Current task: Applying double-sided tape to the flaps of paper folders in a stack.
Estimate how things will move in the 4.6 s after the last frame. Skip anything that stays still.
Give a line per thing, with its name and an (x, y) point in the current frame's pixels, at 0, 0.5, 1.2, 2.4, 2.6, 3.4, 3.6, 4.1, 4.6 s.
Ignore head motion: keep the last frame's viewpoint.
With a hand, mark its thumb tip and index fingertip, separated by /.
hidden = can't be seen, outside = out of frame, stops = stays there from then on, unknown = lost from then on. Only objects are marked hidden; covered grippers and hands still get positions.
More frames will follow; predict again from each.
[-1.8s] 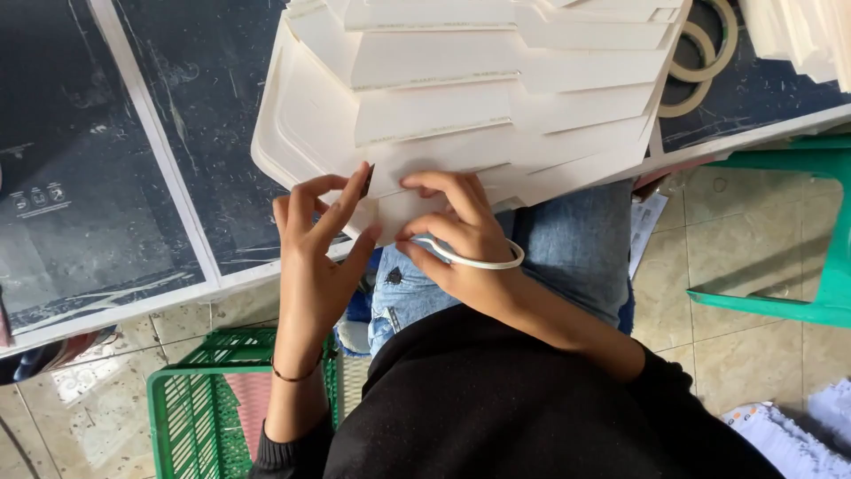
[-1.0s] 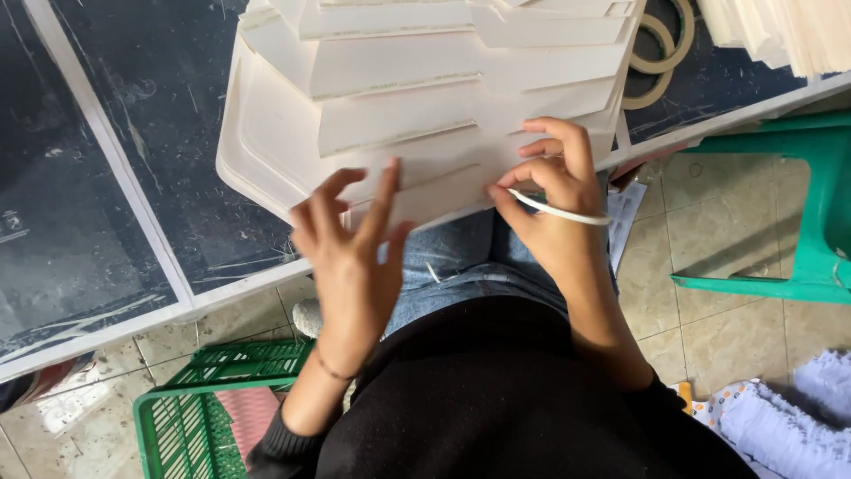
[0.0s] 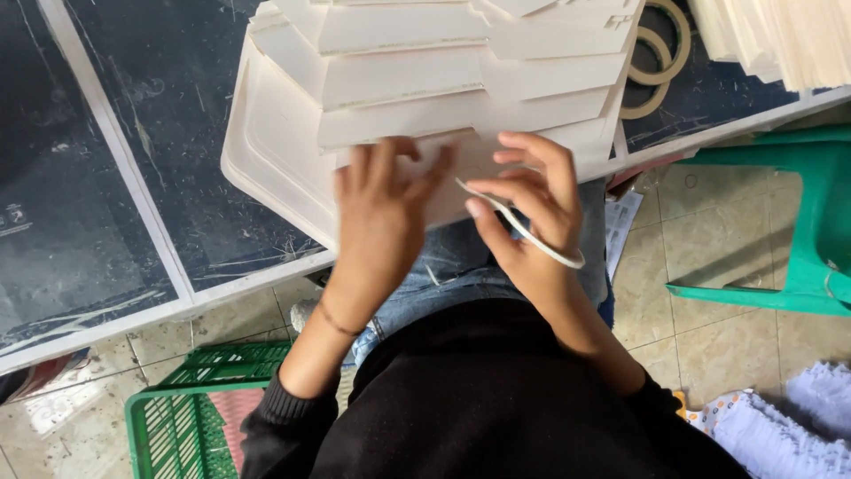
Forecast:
thin white double-sided tape roll: (529, 232) (445, 268) (557, 217) (454, 259) (440, 260) (569, 228) (571, 206) (548, 224) (449, 260)
small dark cutter blade: (384, 183) (326, 192) hidden (331, 175) (319, 185) hidden hidden hidden (334, 178)
fanned stack of white paper folders: (468, 93) (462, 111) (470, 93) (471, 108) (466, 109) (473, 99) (471, 84) (462, 95) (462, 101)
left hand: (413, 187)/(449, 153) (359, 246)/(315, 179) (450, 221)/(452, 159) (347, 223)/(318, 159) (359, 243)/(307, 170) (458, 215)/(473, 164) (428, 167)/(471, 130) (446, 183)/(473, 145) (348, 233)/(324, 162)
right hand: (469, 195)/(470, 187) (373, 246)/(373, 243) (484, 189)/(508, 193) (382, 254)/(384, 244) (370, 254)/(374, 243) (501, 181)/(516, 191) (504, 155)/(515, 155) (476, 176)/(484, 179) (374, 257)/(378, 252)

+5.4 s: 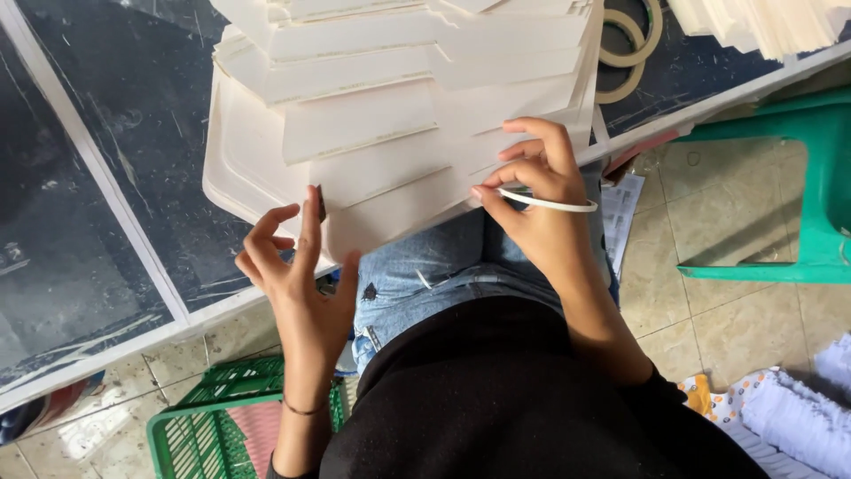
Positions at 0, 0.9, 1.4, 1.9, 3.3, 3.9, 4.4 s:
thin white double-sided tape roll: (547, 201) (529, 192) (538, 219) (540, 236) (555, 203) (542, 202) (526, 223)
small dark cutter blade: (320, 202) hidden hidden hidden (354, 226) hidden hidden
fanned stack of white paper folders: (432, 100) (424, 88) (422, 85) (419, 93) (420, 88) (407, 62) (416, 75)
left hand: (354, 249)/(309, 189) (346, 243)/(375, 194) (414, 199)/(441, 154) (428, 193)/(446, 159) (361, 257)/(345, 214) (390, 164)/(411, 118) (423, 201)/(447, 162)
right hand: (476, 184)/(491, 186) (468, 160)/(473, 163) (476, 177)/(473, 172) (474, 201)/(481, 199) (474, 187)/(492, 187) (471, 159)/(479, 161) (454, 182)/(458, 182)

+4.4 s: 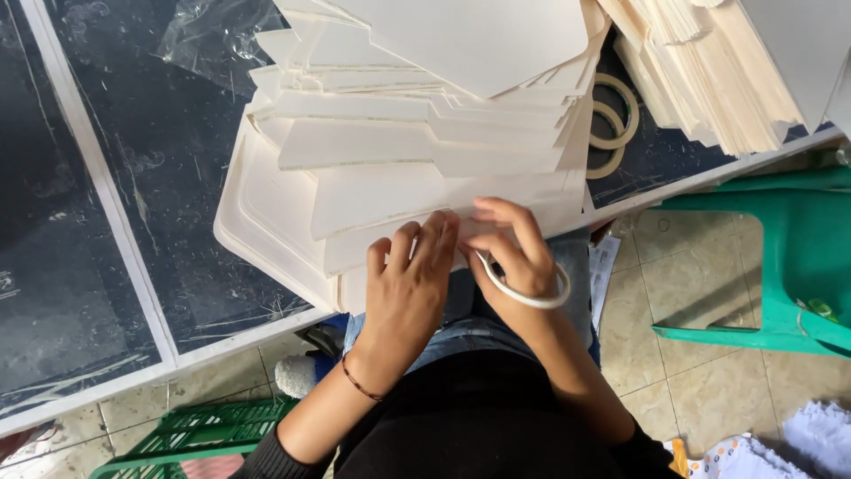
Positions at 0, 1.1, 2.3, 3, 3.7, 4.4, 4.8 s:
thin white double-sided tape roll: (525, 283) (438, 312) (554, 272) (530, 309) (449, 335) (556, 284) (538, 261)
small dark cutter blade: hidden (347, 262) hidden hidden (351, 272) (442, 238) (419, 246)
fanned stack of white paper folders: (432, 146) (429, 143) (440, 122) (438, 151) (439, 179) (453, 178) (442, 171)
left hand: (428, 256)/(454, 223) (342, 300)/(339, 252) (428, 251)/(457, 203) (429, 261)/(458, 230) (364, 306)/(345, 259) (450, 273)/(453, 226) (405, 251)/(436, 221)
right hand: (460, 242)/(464, 242) (365, 309)/(366, 306) (487, 233)/(502, 236) (468, 263)/(473, 259) (377, 310)/(378, 308) (488, 243)/(506, 251) (484, 222)/(483, 202)

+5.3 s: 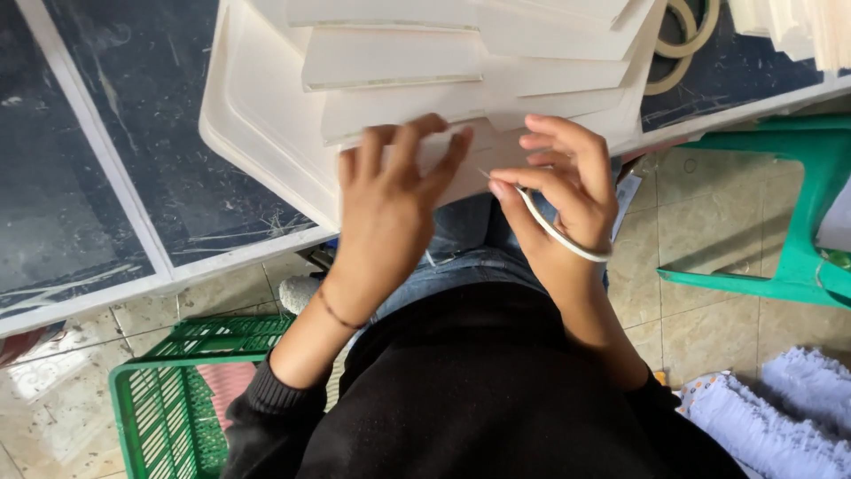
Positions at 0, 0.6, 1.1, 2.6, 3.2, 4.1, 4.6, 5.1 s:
thin white double-sided tape roll: (565, 230) (463, 251) (585, 194) (475, 245) (563, 213) (571, 175) (564, 226) (460, 256)
small dark cutter blade: (406, 169) (364, 183) (383, 178) (364, 166) (364, 182) hidden hidden (349, 171)
fanned stack of white paper folders: (472, 73) (470, 89) (475, 84) (468, 81) (472, 80) (473, 55) (475, 80) (466, 85)
left hand: (406, 175)/(468, 132) (370, 221)/(361, 169) (367, 221)/(380, 167) (356, 198)/(365, 151) (368, 210)/(365, 170) (405, 146)/(456, 105) (413, 170)/(455, 143) (369, 222)/(345, 158)
right hand: (498, 173)/(494, 176) (386, 229)/(392, 228) (508, 165)/(523, 171) (394, 225)/(397, 222) (476, 183)/(498, 179) (515, 134)/(514, 132) (490, 171)/(495, 161) (382, 227)/(391, 226)

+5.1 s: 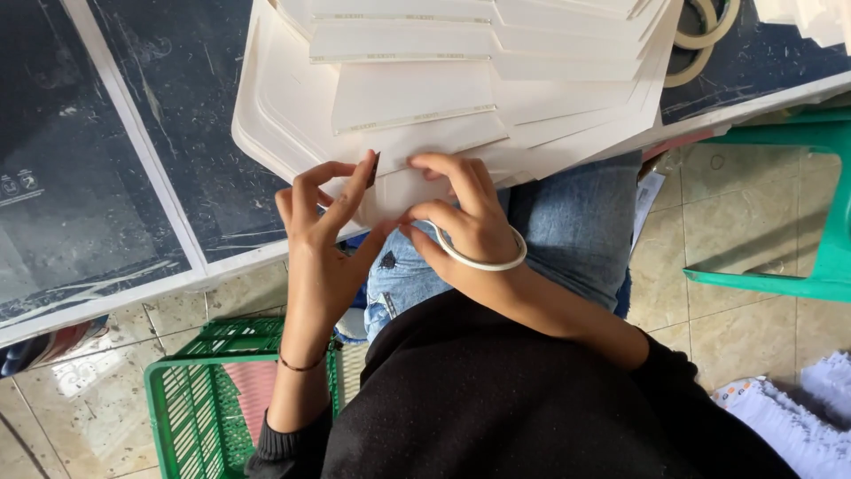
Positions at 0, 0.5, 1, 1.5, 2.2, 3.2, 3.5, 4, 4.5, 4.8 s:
thin white double-sided tape roll: (480, 249) (602, 188) (614, 187) (578, 203) (483, 243) (627, 189) (590, 177) (573, 208) (473, 241) (571, 201)
small dark cutter blade: (374, 168) (369, 163) (490, 77) (444, 117) (382, 170) (484, 80) (452, 101) (404, 134) (360, 164) (365, 164)
fanned stack of white paper folders: (485, 82) (489, 81) (499, 65) (483, 74) (481, 74) (503, 47) (490, 57) (493, 62) (480, 71) (485, 70)
left hand: (392, 217)/(370, 155) (383, 218)/(364, 150) (427, 127)/(504, 62) (481, 153)/(503, 113) (396, 217)/(377, 153) (422, 120)/(500, 58) (448, 166)/(485, 131) (400, 177)/(442, 124) (382, 218)/(352, 146) (384, 210)/(359, 149)
right hand: (405, 221)/(414, 220) (525, 158)/(545, 165) (543, 126)/(558, 132) (522, 142)/(526, 152) (407, 218)/(410, 216) (541, 133)/(572, 134) (522, 136)/(533, 137) (499, 172)/(503, 164) (395, 215)/(401, 211) (493, 173)/(509, 172)

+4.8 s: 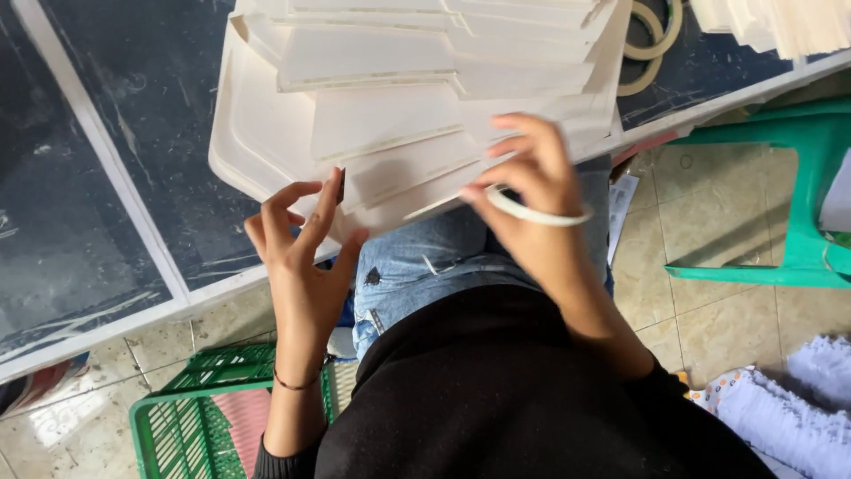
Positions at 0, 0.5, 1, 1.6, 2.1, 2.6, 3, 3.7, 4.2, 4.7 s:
thin white double-sided tape roll: (539, 208) (579, 202) (562, 184) (554, 235) (569, 223) (576, 211) (573, 211) (526, 235) (476, 249) (583, 199)
small dark cutter blade: (340, 185) (462, 153) hidden hidden hidden (336, 158) (350, 181) (349, 189) (353, 192) (364, 197)
fanned stack of white paper folders: (448, 90) (455, 83) (451, 79) (460, 80) (482, 46) (470, 41) (448, 53) (459, 64) (457, 87) (464, 91)
left hand: (362, 228)/(333, 171) (475, 204)/(480, 141) (430, 179)/(457, 141) (461, 180)/(489, 155) (457, 192)/(500, 153) (341, 193)/(330, 138) (350, 212)/(344, 169) (358, 216)/(342, 177) (367, 229)/(338, 178) (389, 229)/(356, 185)
right hand: (463, 185)/(479, 184) (505, 158)/(527, 166) (500, 144)/(505, 145) (493, 188)/(494, 183) (517, 182)/(520, 174) (525, 170)/(527, 162) (510, 166)/(520, 155) (456, 205)/(456, 203) (398, 236)/(403, 233) (505, 175)/(521, 170)

